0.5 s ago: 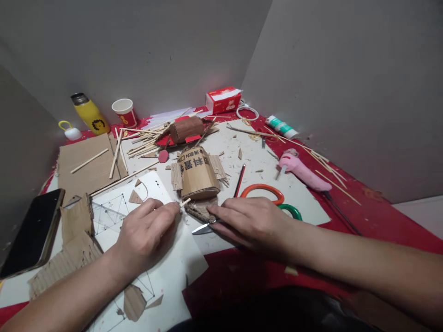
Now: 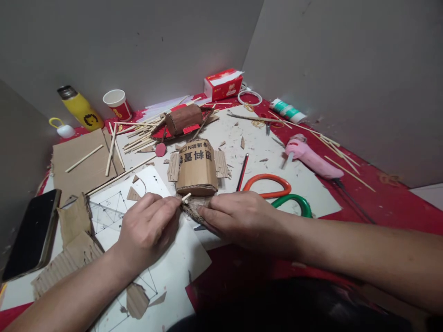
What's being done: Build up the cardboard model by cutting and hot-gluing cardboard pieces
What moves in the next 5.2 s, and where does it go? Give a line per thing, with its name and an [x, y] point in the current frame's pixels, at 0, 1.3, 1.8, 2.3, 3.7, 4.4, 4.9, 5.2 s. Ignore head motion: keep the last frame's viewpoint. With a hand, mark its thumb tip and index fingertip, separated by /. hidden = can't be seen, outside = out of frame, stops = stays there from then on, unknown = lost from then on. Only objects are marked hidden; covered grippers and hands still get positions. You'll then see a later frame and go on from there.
plain cardboard boat model with printed canopy: [197, 173] [205, 170] [223, 158] [255, 163] [149, 189] [155, 197] [165, 201] [165, 199]
left hand: [174, 213]/[183, 203] [163, 207]/[168, 188] unknown
right hand: [208, 215]/[208, 221] [211, 210]/[209, 216] [243, 213]/[225, 207] [340, 237]/[303, 228] unknown

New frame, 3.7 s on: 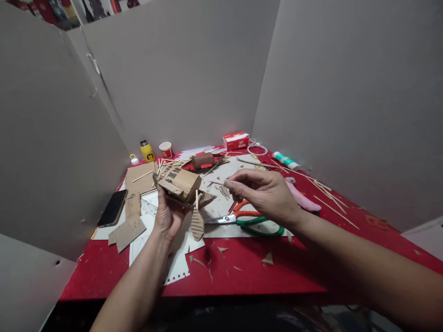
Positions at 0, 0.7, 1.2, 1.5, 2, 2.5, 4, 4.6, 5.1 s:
plain cardboard boat model with printed canopy: [180, 184] [182, 183] [185, 186] [186, 186] [184, 187] [178, 182] [173, 182] [173, 187] [171, 192]
left hand: [159, 182]/[174, 175] [165, 183]/[176, 177] [168, 184]/[181, 181] [170, 185]/[179, 180] [167, 185]/[180, 180] [162, 186]/[171, 179] [157, 187]/[167, 178] [152, 184]/[167, 175] [161, 191]/[176, 186]
right hand: [224, 184]/[227, 190] [200, 198]/[201, 200] [200, 197]/[203, 199] [202, 197]/[205, 200] [204, 193]/[204, 200] [197, 196]/[201, 193] [195, 193]/[196, 191] [226, 171]/[228, 189] [209, 194]/[216, 199]

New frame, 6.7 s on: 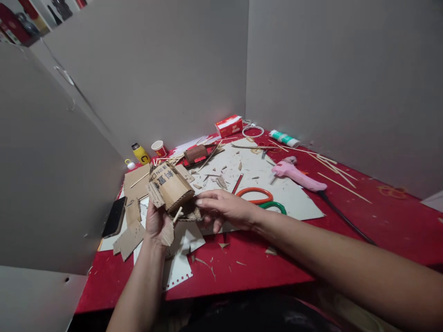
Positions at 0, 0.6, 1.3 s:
plain cardboard boat model with printed canopy: [172, 189] [177, 184] [225, 143]
left hand: [156, 189]/[165, 179] [163, 197]/[161, 183] [164, 195]/[172, 185]
right hand: [193, 205]/[194, 208] [206, 195]/[197, 191] [240, 137]/[240, 140]

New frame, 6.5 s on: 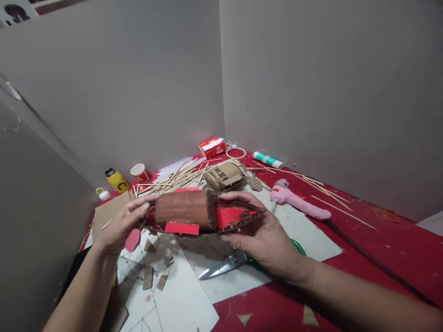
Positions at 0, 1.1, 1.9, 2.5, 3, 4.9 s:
red and brown cardboard boat model: [186, 212] [189, 213] [185, 208] [205, 233] [159, 192] [168, 167]
left hand: [151, 207]/[162, 201] [162, 228]/[158, 191] [156, 225]/[149, 190] [183, 243]/[180, 209] [146, 197]/[144, 193] unknown
right hand: [217, 235]/[222, 200] [218, 243]/[220, 207] [237, 215]/[249, 171] [213, 263]/[210, 208] [221, 286]/[209, 246] [208, 312]/[194, 289]

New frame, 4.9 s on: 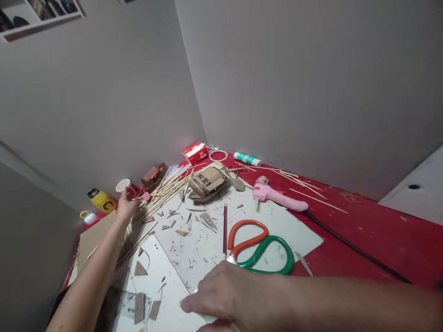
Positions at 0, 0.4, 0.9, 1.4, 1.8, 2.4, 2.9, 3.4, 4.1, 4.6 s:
plain cardboard boat model with printed canopy: [208, 183] [208, 183] [207, 181] [208, 180] [199, 184] [180, 240] [181, 244] stops
right hand: outside/[186, 313] [220, 222]/[207, 213] [230, 189]/[208, 159] [226, 187]/[202, 161] [215, 190]/[192, 162] [200, 243]/[176, 213] [201, 244]/[177, 217] stops

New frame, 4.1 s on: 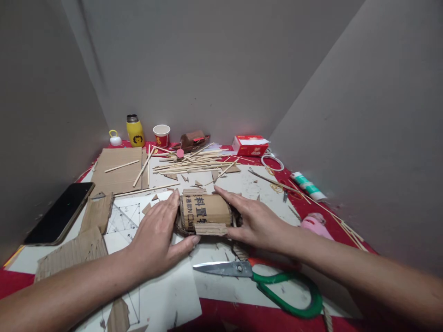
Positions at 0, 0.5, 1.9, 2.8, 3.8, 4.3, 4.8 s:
plain cardboard boat model with printed canopy: [205, 214] [206, 214] [205, 215] [207, 212] [209, 212] [210, 212] [202, 201]
left hand: [192, 236]/[182, 190] [189, 232]/[187, 193] [189, 232]/[186, 192] [186, 202]/[182, 190] [185, 214]/[182, 188] [188, 232]/[181, 185] [185, 214]/[175, 178]
right hand: [224, 226]/[212, 185] [223, 227]/[212, 186] [223, 227]/[213, 186] [235, 232]/[229, 184] [235, 237]/[227, 184] [229, 229]/[217, 180] [226, 224]/[216, 172]

